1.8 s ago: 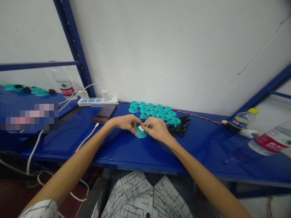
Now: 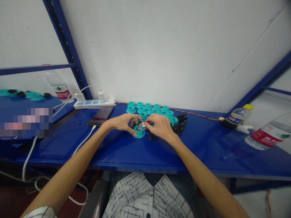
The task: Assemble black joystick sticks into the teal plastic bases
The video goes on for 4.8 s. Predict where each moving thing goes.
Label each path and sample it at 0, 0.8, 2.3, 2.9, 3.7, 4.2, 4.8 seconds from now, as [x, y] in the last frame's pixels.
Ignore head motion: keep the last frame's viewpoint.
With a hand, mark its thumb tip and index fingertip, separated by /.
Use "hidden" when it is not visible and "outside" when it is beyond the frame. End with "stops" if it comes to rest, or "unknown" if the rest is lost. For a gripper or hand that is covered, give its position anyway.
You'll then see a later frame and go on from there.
left hand: [137, 137]/[142, 124] [138, 138]/[139, 128] [138, 138]/[139, 129] [138, 138]/[139, 129] [136, 122]/[137, 118] [133, 123]/[138, 119] [133, 122]/[135, 119]
right hand: [145, 122]/[146, 124] [142, 124]/[141, 125] [142, 127]/[139, 127] [143, 125]/[139, 124] [154, 120]/[152, 121] [154, 122]/[151, 122] [150, 128]/[150, 126]

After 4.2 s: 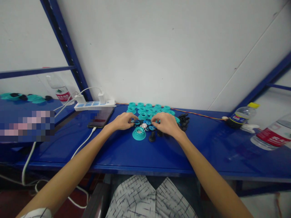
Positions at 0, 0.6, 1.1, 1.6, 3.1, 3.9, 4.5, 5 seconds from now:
small blue ring insert: hidden hidden hidden hidden [145, 121] [140, 129] stops
left hand: [133, 124]/[138, 120] [133, 123]/[136, 121] [132, 123]/[136, 121] [132, 122]/[133, 123] [139, 128]/[141, 124] [140, 138]/[139, 133] [129, 121]/[129, 119] [129, 122]/[129, 121]
right hand: [155, 123]/[152, 123] [151, 129]/[151, 126] [152, 128]/[151, 128] [151, 128]/[151, 128] [145, 121]/[145, 123] [142, 128]/[141, 130] [151, 120]/[150, 122] [150, 120]/[150, 122]

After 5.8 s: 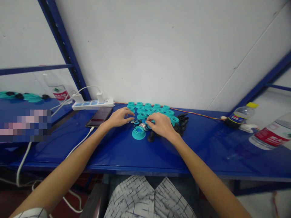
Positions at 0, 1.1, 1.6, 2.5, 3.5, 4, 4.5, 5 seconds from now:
teal plastic base: [139, 133] [139, 133] [139, 133] [139, 133] [140, 134] [141, 135] [142, 135] [145, 136]
thin metal washer: [133, 122] [135, 121] [140, 127] [140, 128] [141, 130] [142, 131] hidden hidden
black joystick stick: [151, 138] [151, 137] [150, 132] [148, 131] [148, 129] [149, 129] [147, 127] [145, 128]
left hand: [134, 118]/[134, 116] [135, 118]/[137, 119] [142, 126]/[143, 126] [138, 128]/[141, 125] [143, 130]/[144, 128] [144, 132]/[144, 129] [145, 132]/[145, 128] [146, 141]/[140, 133]
right hand: [148, 121]/[148, 123] [151, 136]/[151, 131] [150, 134]/[149, 131] [148, 132]/[149, 131] [150, 127]/[152, 127] [150, 126]/[152, 126] [147, 123]/[147, 125] [143, 131]/[143, 131]

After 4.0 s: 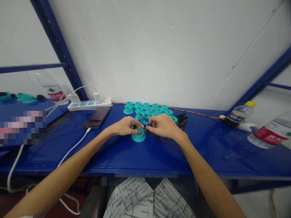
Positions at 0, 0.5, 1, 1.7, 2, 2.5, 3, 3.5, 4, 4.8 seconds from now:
teal plastic base: [139, 136] [140, 136] [143, 137] [145, 137] stops
left hand: [142, 133]/[143, 129] [143, 133]/[143, 129] [144, 142]/[138, 134] [148, 143]/[141, 135] [150, 143]/[141, 134] [150, 143]/[141, 135] [150, 144]/[142, 135] [150, 144]/[142, 136] [150, 145]/[141, 135] [150, 145]/[144, 135]
right hand: [149, 127]/[150, 127] [145, 123]/[145, 125] [141, 132]/[141, 131] [145, 132]/[145, 133] [145, 132]/[146, 133] [146, 134]/[144, 133] [146, 135]/[142, 134] [146, 134]/[144, 134] [144, 133]/[145, 132] [147, 137]/[142, 134]

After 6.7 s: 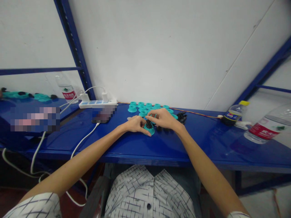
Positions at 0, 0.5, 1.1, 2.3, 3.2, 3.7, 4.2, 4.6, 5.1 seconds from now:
right hand: [146, 118]/[148, 121] [148, 121]/[151, 122] [150, 123]/[148, 123] [147, 121]/[147, 121] [147, 117]/[151, 121] [149, 123]/[154, 124] [149, 121]/[150, 122] [149, 125]/[147, 124] [146, 119]/[152, 123]

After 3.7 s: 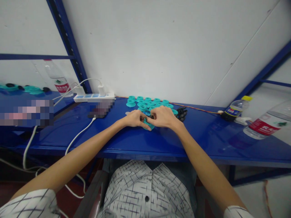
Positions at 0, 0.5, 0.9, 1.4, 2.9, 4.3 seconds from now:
right hand: [148, 118]/[154, 120] [148, 116]/[149, 117] [148, 120]/[146, 119] [145, 114]/[151, 118] [150, 121]/[147, 121] [147, 115]/[148, 117]

